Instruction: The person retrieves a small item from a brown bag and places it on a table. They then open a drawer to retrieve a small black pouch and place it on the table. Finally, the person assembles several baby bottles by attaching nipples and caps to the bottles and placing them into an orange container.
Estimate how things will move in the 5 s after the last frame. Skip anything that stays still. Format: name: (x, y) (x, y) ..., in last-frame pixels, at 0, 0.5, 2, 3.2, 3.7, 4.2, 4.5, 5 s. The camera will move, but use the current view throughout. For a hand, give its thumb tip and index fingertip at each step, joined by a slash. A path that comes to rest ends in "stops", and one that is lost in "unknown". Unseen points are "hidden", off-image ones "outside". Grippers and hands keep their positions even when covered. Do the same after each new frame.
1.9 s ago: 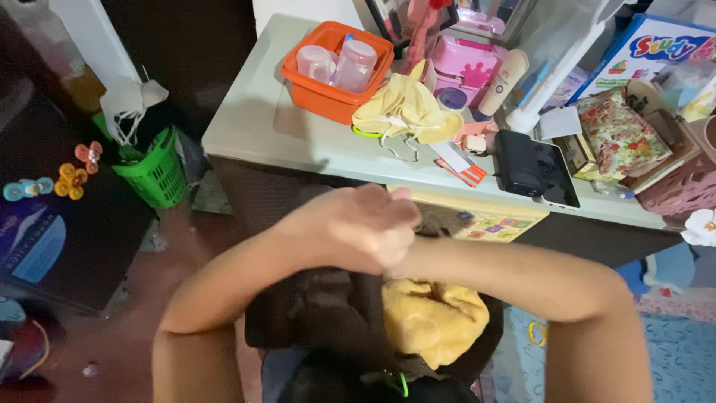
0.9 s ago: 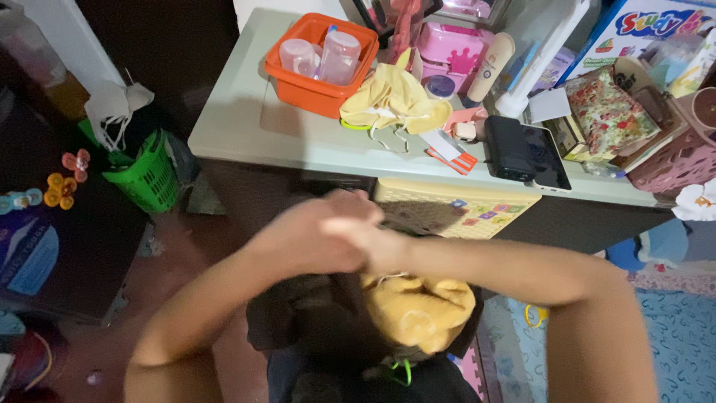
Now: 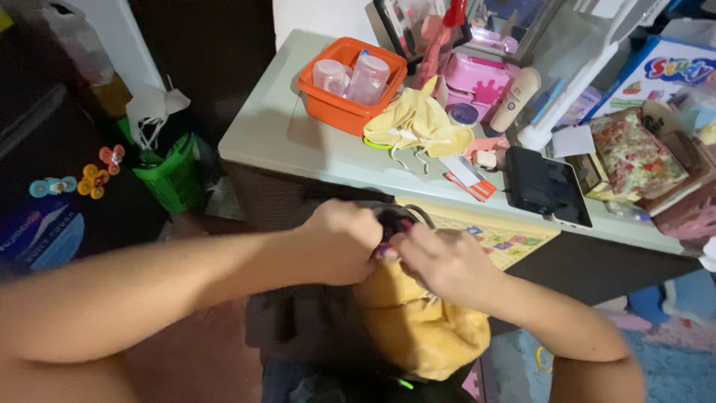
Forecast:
dark brown leather bag: (341, 308) (338, 296) (338, 287) (348, 294) (344, 296) (346, 292) (335, 285) (321, 296)
mustard yellow drawstring pouch: (425, 322) (435, 319) (423, 295) (418, 297) (418, 295) (415, 294) (399, 277) (425, 292)
left hand: (370, 258)/(362, 246) (362, 218)/(356, 215) (358, 247)/(341, 239) (362, 254)/(344, 246) (366, 257)/(347, 249) (362, 268)/(364, 247) (344, 286)/(339, 248) (396, 305)/(364, 290)
right hand: (403, 256)/(398, 238) (403, 302)/(380, 276) (360, 286)/(362, 278) (351, 285)/(346, 278) (350, 285)/(341, 277) (358, 292)/(344, 283) (404, 263)/(387, 244) (352, 301)/(343, 288)

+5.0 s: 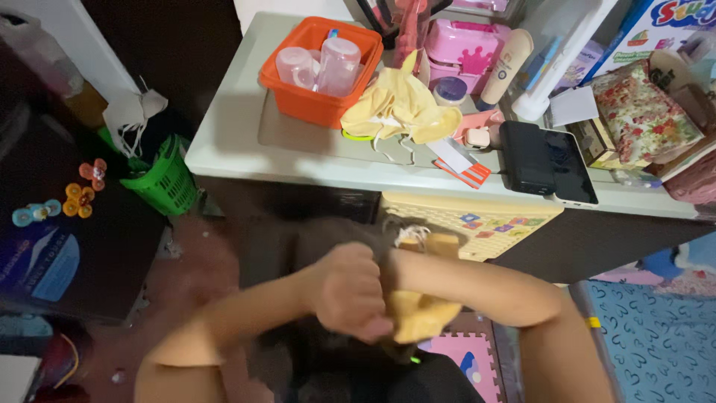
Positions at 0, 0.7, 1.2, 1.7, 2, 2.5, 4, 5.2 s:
dark brown leather bag: (313, 308) (314, 259) (312, 260) (317, 263) (316, 261) (321, 279) (320, 242) (323, 237)
mustard yellow drawstring pouch: (423, 305) (434, 278) (420, 255) (419, 250) (418, 248) (419, 251) hidden hidden
left hand: (392, 322)/(355, 308) (429, 324)/(396, 312) (289, 222)/(267, 194) (295, 253)/(287, 203) (274, 233)/(261, 196) (276, 234)/(256, 212) (271, 307)/(264, 268) (266, 299)/(263, 292)
right hand: (350, 303)/(339, 289) (278, 255)/(258, 230) (339, 241)/(331, 240) (348, 239)/(337, 241) (355, 242)/(343, 242) (314, 275)/(319, 260) (340, 286)/(313, 281) (307, 282)/(305, 267)

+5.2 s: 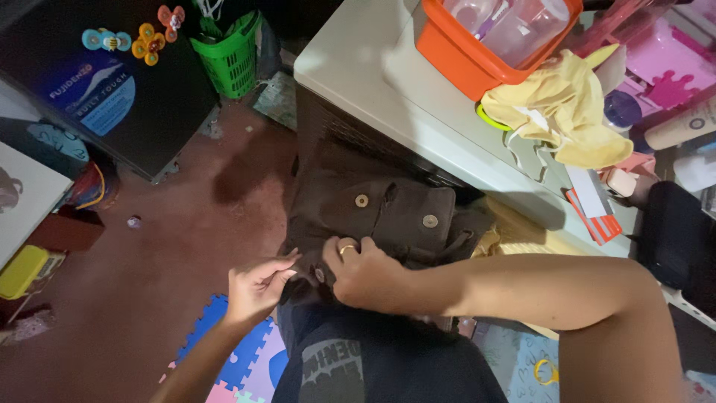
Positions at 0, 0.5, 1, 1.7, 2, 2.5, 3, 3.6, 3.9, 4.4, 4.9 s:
dark brown leather bag: (378, 235) (377, 232) (376, 230) (372, 242) (374, 244) (376, 247) (367, 251) (366, 262) (361, 268) (392, 318) (402, 361)
mustard yellow drawstring pouch: hidden hidden hidden hidden hidden hidden hidden (475, 291) (486, 297) (511, 310) (496, 363)
orange-capped lip balm and small white tube: hidden hidden hidden (366, 296) (368, 293) (371, 292) (393, 299) (480, 165) stops
left hand: (292, 268)/(292, 260) (291, 266)/(291, 259) (293, 264)/(294, 256) (298, 272)/(304, 266) (303, 272)/(305, 263) (303, 273)/(304, 263) (298, 277)/(300, 265) (293, 283)/(301, 269) (287, 285)/(300, 277) (440, 365)/(512, 305) (453, 390)/(423, 344)
right hand: (345, 278)/(348, 261) (345, 276)/(343, 258) (341, 267)/(343, 253) (373, 292)/(370, 274) (385, 287)/(376, 276) (383, 308)/(365, 295) (436, 308)/(407, 289) (500, 181)/(515, 143) (449, 299)/(460, 253) (444, 343)/(488, 339) (478, 348)/(484, 324)

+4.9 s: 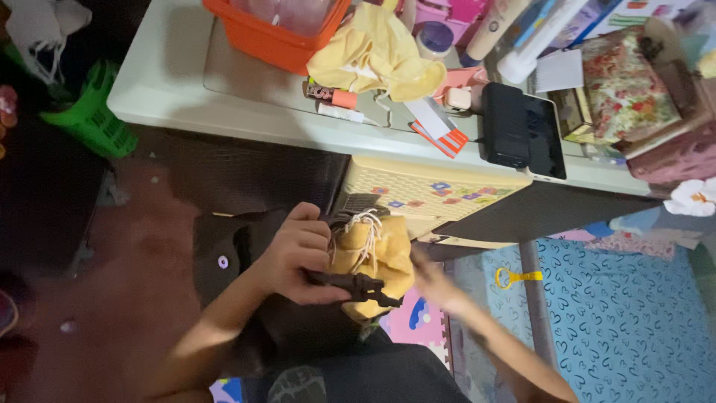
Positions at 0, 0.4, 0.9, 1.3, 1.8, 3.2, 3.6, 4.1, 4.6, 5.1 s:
dark brown leather bag: (296, 291) (254, 330) (301, 319) (443, 304) (477, 309) (440, 313) (454, 311) (491, 323) (553, 288) (599, 237)
mustard yellow drawstring pouch: (375, 257) (372, 275) (370, 289) (427, 278) (435, 307) (420, 319) (428, 314) (460, 321) (538, 303) (555, 227)
dark brown cabinet door: (543, 213) (543, 213) (543, 213) (543, 213) (543, 213) (567, 199) (609, 224) (660, 292) stops
left hand: (348, 295)/(312, 270) (366, 323)/(329, 313) (377, 312)/(351, 313) (438, 300)/(418, 312) (448, 331)/(433, 348) (440, 361)/(426, 361) (449, 355)/(434, 358) (477, 361)/(459, 360) (586, 355)/(564, 336) (597, 308)/(591, 280)
right hand: (403, 263)/(402, 241) (317, 298)/(297, 279) (378, 294)/(358, 279) (476, 264)/(471, 256) (446, 241)/(448, 234) (462, 233)/(469, 229) (468, 273)/(470, 263) (482, 332)/(483, 323) (494, 329)/(488, 321) (519, 285)/(515, 273)

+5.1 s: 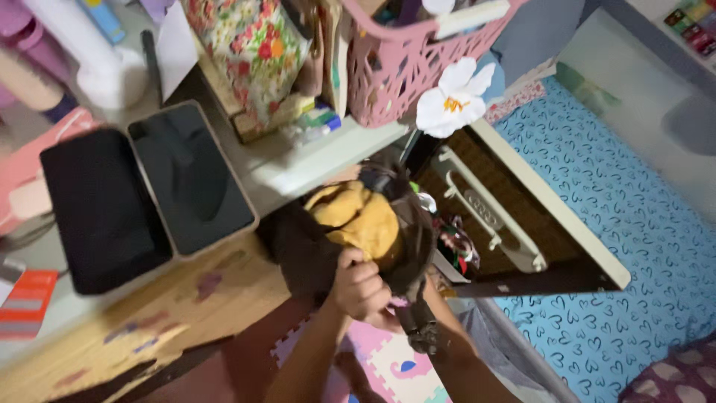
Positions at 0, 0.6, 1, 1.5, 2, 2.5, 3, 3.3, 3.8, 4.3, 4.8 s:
dark brown leather bag: (352, 241) (364, 188) (358, 180) (331, 211) (331, 196) (336, 215) hidden hidden hidden hidden hidden
mustard yellow drawstring pouch: (358, 218) (357, 194) hidden hidden hidden hidden hidden hidden hidden hidden hidden
dark brown cabinet door: (503, 218) (503, 218) (503, 218) (503, 218) (477, 232) (387, 231) (337, 216) (326, 218) (311, 218) (323, 238) (329, 233)
left hand: (406, 326)/(385, 290) (371, 234)/(368, 230) (339, 201)/(333, 190) (313, 184)/(310, 171) (298, 192)/(303, 175) (311, 279)/(308, 255) (294, 265)/(302, 260) (280, 266)/(292, 263) (274, 269)/(285, 269) (279, 277)/(291, 275) (281, 277)/(292, 275)
right hand: (383, 287)/(378, 272) (380, 158)/(370, 163) (394, 151)/(390, 144) (322, 169)/(324, 147) (582, 279)/(614, 263) (379, 317)/(412, 254) (327, 263)/(341, 226) (316, 283)/(316, 267) (292, 280)/(284, 278) (286, 291)/(286, 284) (287, 293)/(291, 288)

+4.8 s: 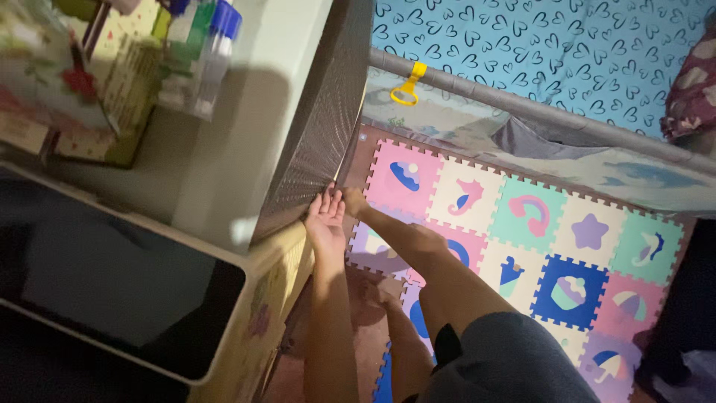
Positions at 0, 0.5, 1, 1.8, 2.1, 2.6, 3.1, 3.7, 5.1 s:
dark brown cabinet door: (324, 123) (308, 130) (314, 129) (320, 122) (326, 119) (309, 121) (316, 148) (300, 126) hidden
left hand: (317, 198)/(325, 189) (315, 198)/(322, 188) (319, 204)/(327, 192) (345, 276)/(344, 264) (357, 282)/(354, 270) (318, 187)/(333, 165) (336, 203)/(343, 179) (350, 292)/(338, 276) (284, 355)/(277, 356)
right hand: (330, 204)/(330, 197) (328, 200)/(328, 201) (325, 199)/(328, 203) (333, 207)/(340, 177) (334, 201)/(335, 185) (336, 182)/(327, 193) (333, 203)/(333, 200) (336, 220)/(340, 200) (364, 301)/(361, 289)

